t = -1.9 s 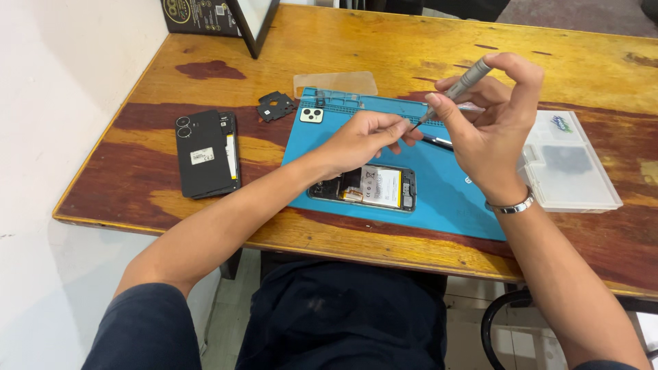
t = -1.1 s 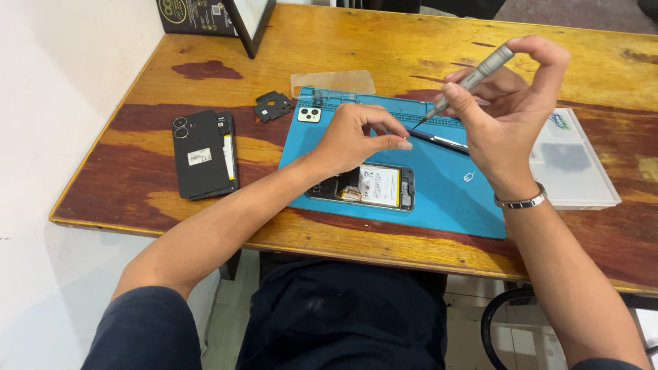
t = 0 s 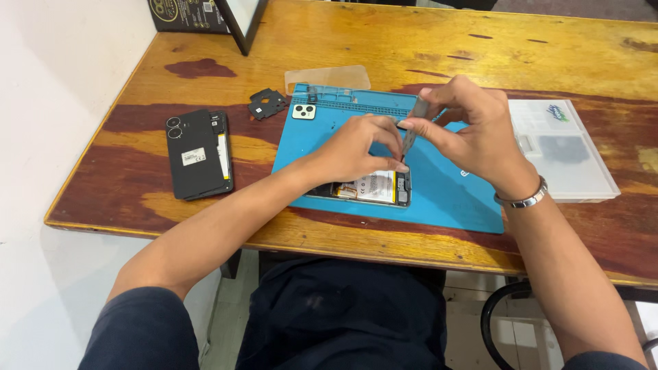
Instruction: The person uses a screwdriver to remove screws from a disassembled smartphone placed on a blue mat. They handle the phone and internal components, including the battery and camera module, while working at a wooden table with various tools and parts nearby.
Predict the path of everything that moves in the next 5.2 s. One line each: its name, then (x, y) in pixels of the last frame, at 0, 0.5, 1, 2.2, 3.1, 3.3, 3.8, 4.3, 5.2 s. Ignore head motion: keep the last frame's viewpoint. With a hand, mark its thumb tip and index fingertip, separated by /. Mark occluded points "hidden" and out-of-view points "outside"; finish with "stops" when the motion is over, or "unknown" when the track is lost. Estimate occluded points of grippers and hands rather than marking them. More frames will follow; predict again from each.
gray precision screwdriver: (413, 127) (409, 129) (410, 131) (407, 133) (403, 130) (404, 128) (402, 130) (402, 129) (443, 82)
left hand: (403, 172)/(397, 163) (394, 168)/(395, 165) (396, 168)/(397, 165) (354, 103)/(363, 102) (331, 120)/(331, 116) (336, 102)/(332, 99) (370, 103)/(352, 106) (382, 131)/(374, 123) (392, 117)/(394, 126)
right hand: (409, 120)/(429, 105) (404, 128)/(420, 111) (404, 127)/(421, 110) (412, 140)/(423, 117) (404, 141)/(415, 113) (405, 141)/(414, 110) (398, 146)/(411, 113) (399, 140)/(411, 107) (441, 82)/(487, 59)

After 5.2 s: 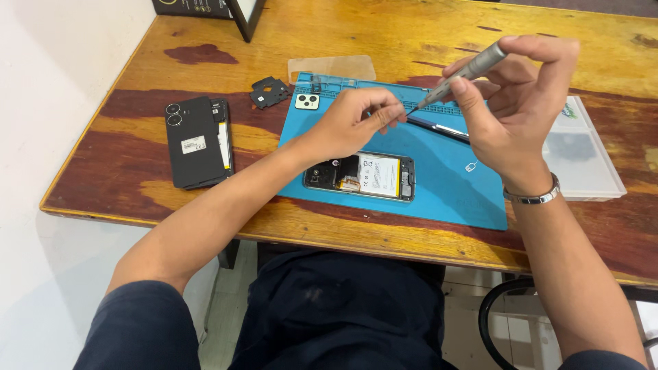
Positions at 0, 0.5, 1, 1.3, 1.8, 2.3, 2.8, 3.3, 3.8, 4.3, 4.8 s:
gray precision screwdriver: (459, 76) (461, 73) (461, 74) (461, 73) (463, 74) (462, 74) (461, 74) (442, 101) (422, 121) (414, 128) (425, 126)
left hand: (402, 111)/(402, 121) (404, 102)/(412, 122) (404, 102)/(412, 119) (403, 103)/(411, 120) (405, 102)/(413, 118) (405, 100)/(413, 117) (403, 103)/(411, 120) (407, 146)/(421, 146) (402, 155)/(412, 164) (402, 153)/(411, 163) (358, 67)/(370, 71)
right hand: (455, 76)/(506, 53) (458, 74)/(510, 55) (460, 76)/(509, 55) (461, 75)/(510, 55) (461, 75)/(512, 56) (461, 74)/(513, 57) (461, 74)/(512, 59) (440, 93)/(471, 67) (419, 119)/(438, 96) (413, 132)/(426, 109) (427, 136)/(444, 109)

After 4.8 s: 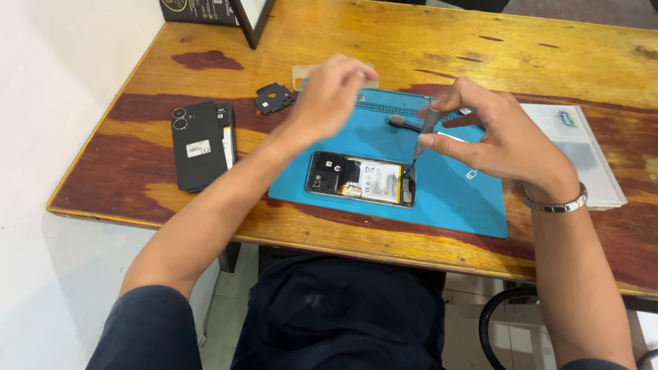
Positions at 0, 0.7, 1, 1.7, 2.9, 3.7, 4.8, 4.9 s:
gray precision screwdriver: (426, 132) (428, 137) (428, 138) (426, 145) (422, 131) (432, 104) (453, 88) (449, 91)
left hand: (360, 72)/(372, 77) (328, 81)/(330, 84) (327, 112)/(333, 108) (350, 112)/(350, 110) (392, 109)/(391, 124) (387, 109)/(386, 125) (398, 96)/(400, 117) (397, 94)/(396, 116)
right hand: (427, 142)/(444, 116) (434, 147)/(449, 138) (439, 154)/(448, 131) (432, 158)/(447, 139) (419, 135)/(433, 107) (432, 108)/(466, 81) (459, 93)/(506, 84) (453, 95)/(500, 85)

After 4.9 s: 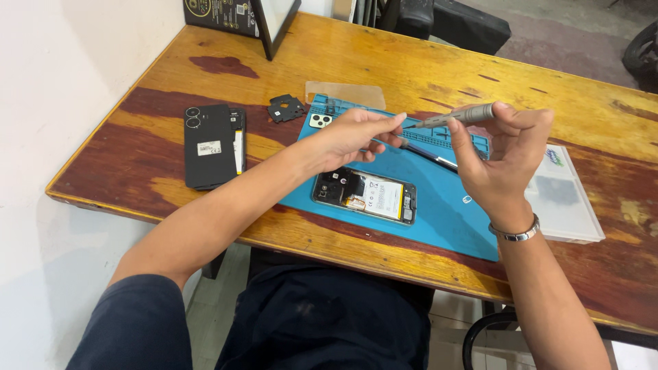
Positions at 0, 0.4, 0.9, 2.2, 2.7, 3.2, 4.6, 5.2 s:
gray precision screwdriver: (452, 118) (460, 115) (452, 119) (455, 116) (451, 116) (450, 117) (378, 160) (373, 164)
left hand: (403, 117)/(399, 137) (402, 112)/(396, 129) (405, 115)/(400, 133) (403, 113)/(400, 132) (403, 114)/(401, 134) (404, 116)/(402, 135) (375, 165)/(342, 194) (372, 170)/(339, 199)
right hand: (455, 123)/(498, 118) (463, 122)/(507, 118) (454, 124)/(497, 120) (460, 122)/(501, 118) (454, 121)/(497, 116) (454, 120)/(496, 116) (381, 165)/(407, 144) (376, 173)/(396, 152)

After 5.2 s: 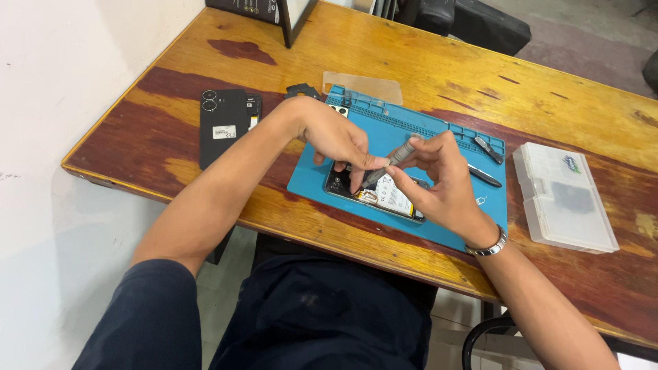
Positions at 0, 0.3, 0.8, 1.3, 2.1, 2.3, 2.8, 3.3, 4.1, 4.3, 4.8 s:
gray precision screwdriver: (390, 162) (389, 162) (388, 165) (386, 164) (407, 150) (407, 150) (407, 150) (410, 148) stops
left hand: (389, 168)/(351, 196) (387, 170)/(353, 195) (390, 160)/(354, 193) (392, 153)/(353, 189) (355, 183)/(367, 179) (356, 187)/(366, 182) (359, 185)/(366, 181) (357, 184)/(364, 179) (355, 184)/(358, 174) (358, 184)/(362, 176) (359, 182)/(364, 174)
right hand: (391, 172)/(414, 151) (393, 174)/(414, 154) (388, 178)/(409, 158) (390, 176)/(413, 155) (411, 157)/(441, 134) (409, 157)/(441, 135) (411, 158)/(442, 135) (412, 157)/(445, 133) (413, 157)/(447, 135) stops

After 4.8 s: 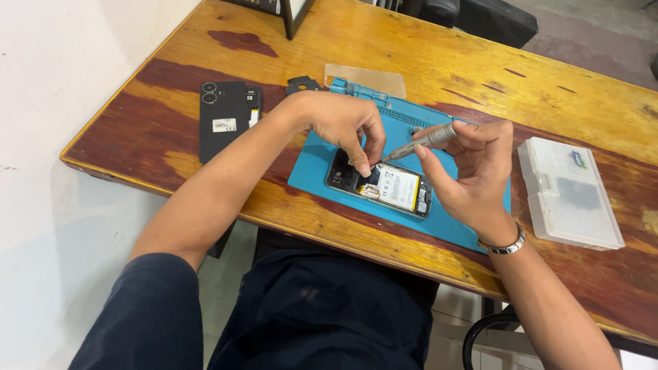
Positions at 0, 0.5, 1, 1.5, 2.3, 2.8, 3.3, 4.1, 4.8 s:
gray precision screwdriver: (419, 143) (423, 141) (452, 126) (466, 112) (410, 143) (390, 160) (389, 159) (376, 162) (374, 161)
left hand: (363, 178)/(368, 169) (372, 169)/(374, 160) (399, 141)/(395, 133) (411, 94)/(408, 116) (387, 143)/(366, 169) (377, 170)/(352, 184) (377, 172)/(350, 187) (365, 145)/(357, 156) (333, 113)/(336, 90)
right hand: (421, 151)/(458, 132) (427, 147)/(469, 135) (450, 134)/(500, 132) (473, 120)/(519, 123) (412, 147)/(443, 129) (392, 164)/(417, 142) (390, 166)/(415, 144) (382, 182)/(394, 146) (382, 206)/(389, 143)

